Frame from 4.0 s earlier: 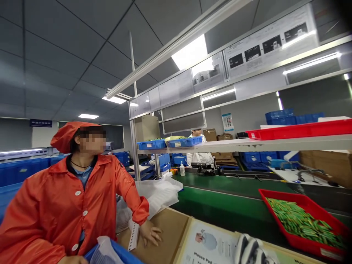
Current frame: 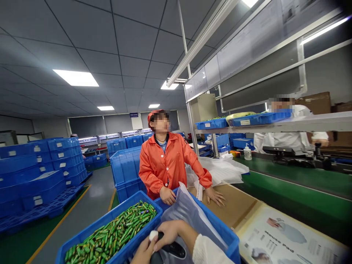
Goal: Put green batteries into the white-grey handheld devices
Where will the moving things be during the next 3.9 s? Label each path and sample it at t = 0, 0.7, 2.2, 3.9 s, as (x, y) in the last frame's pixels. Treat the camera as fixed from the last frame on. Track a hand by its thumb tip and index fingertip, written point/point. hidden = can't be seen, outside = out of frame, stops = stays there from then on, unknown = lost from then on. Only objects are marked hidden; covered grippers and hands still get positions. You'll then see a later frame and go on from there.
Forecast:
bunch of white-grey handheld devices: (165, 249) outside (132, 242) (116, 233)
green battery: hidden (152, 207) (148, 207) (124, 205)
left hand: (158, 235)/(162, 238) (161, 246)/(158, 248) (125, 217)/(129, 229) (100, 222)/(106, 228)
right hand: (157, 255)/(162, 244) (151, 209)/(151, 208) (152, 208)/(152, 207) (145, 212)/(145, 210)

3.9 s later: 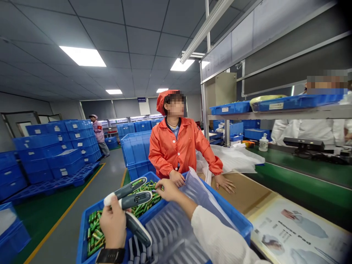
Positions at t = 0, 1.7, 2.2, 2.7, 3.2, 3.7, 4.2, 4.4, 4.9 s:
bunch of white-grey handheld devices: (132, 206) (144, 212) (146, 210) (147, 208) (170, 245) (161, 226) (131, 218) stops
green battery: (137, 183) hidden hidden (157, 197) hidden hidden hidden hidden hidden
green battery: (158, 188) (152, 198) (155, 200) (157, 201) hidden hidden hidden hidden hidden
green battery: hidden hidden hidden hidden (157, 189) (156, 182) (147, 202) stops
left hand: (117, 196)/(123, 201) (142, 193)/(143, 202) unknown
right hand: (157, 191)/(157, 189) (154, 194)/(153, 194) (154, 206)/(151, 195) (164, 185)/(160, 187) (155, 193)/(156, 189) (156, 183)/(155, 183) (150, 202)/(150, 201) (150, 204)/(149, 203) (150, 203)/(152, 203)

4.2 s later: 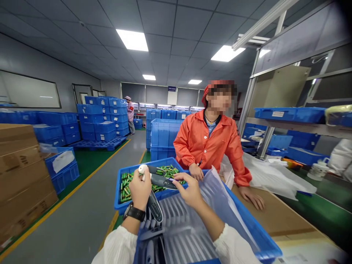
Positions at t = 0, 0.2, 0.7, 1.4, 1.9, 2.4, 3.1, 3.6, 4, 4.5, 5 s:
green battery: hidden hidden hidden hidden hidden hidden (176, 171) (171, 183) (171, 184) (171, 187) (166, 183)
left hand: (147, 170)/(146, 172) (147, 170)/(145, 173) (149, 171)/(148, 173) (151, 172)/(150, 178) (151, 171)/(150, 177) (146, 170)/(147, 174) (146, 170)/(146, 176) (147, 170)/(147, 176) (148, 170)/(148, 176) (149, 170)/(148, 176) (142, 168)/(142, 177)
right hand: (175, 182)/(174, 181) (174, 183)/(173, 182) (173, 183)/(174, 183) (172, 183)/(174, 186) (175, 177)/(173, 178) (170, 170)/(172, 172) (177, 171)/(175, 172) (167, 183)/(168, 185) (167, 189)/(162, 185) (172, 195)/(167, 185) (170, 183)/(168, 184)

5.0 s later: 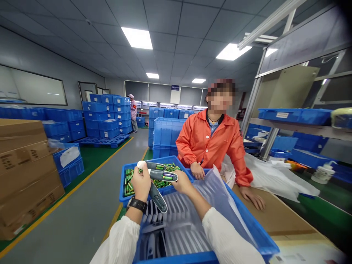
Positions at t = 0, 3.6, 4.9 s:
bunch of white-grey handheld devices: (155, 180) (166, 163) (160, 165)
green battery: (160, 166) (172, 148) (168, 152)
green battery: (160, 169) (172, 151) (169, 155)
green battery: (168, 175) (180, 164) hidden
green battery: (168, 179) (180, 167) hidden
green battery: hidden (198, 186) (166, 178)
left hand: (146, 165)/(146, 172) (157, 153)/(156, 154) (151, 154)/(153, 157)
right hand: (172, 179)/(170, 181) (203, 188)/(202, 192) (172, 176)/(174, 178)

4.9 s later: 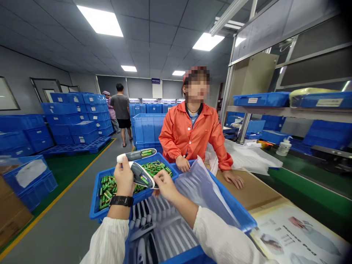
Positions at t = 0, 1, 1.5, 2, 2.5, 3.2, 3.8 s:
bunch of white-grey handheld devices: (137, 166) (129, 165) (125, 164) (132, 165) (140, 169) (164, 176) outside
green battery: (146, 151) (137, 151) (132, 151) (138, 152) (145, 155) (177, 160) hidden
green battery: (147, 154) (137, 154) (133, 154) (138, 155) (146, 158) (177, 164) hidden
green battery: (145, 180) (141, 171) (139, 168) (143, 170) (149, 172) hidden hidden
green battery: hidden hidden hidden (158, 170) (149, 175) hidden hidden
right hand: (153, 176)/(156, 178) (160, 169)/(160, 168) (155, 170)/(154, 169) (154, 171)/(153, 168) (153, 179)/(153, 177) (166, 189)/(161, 191) outside

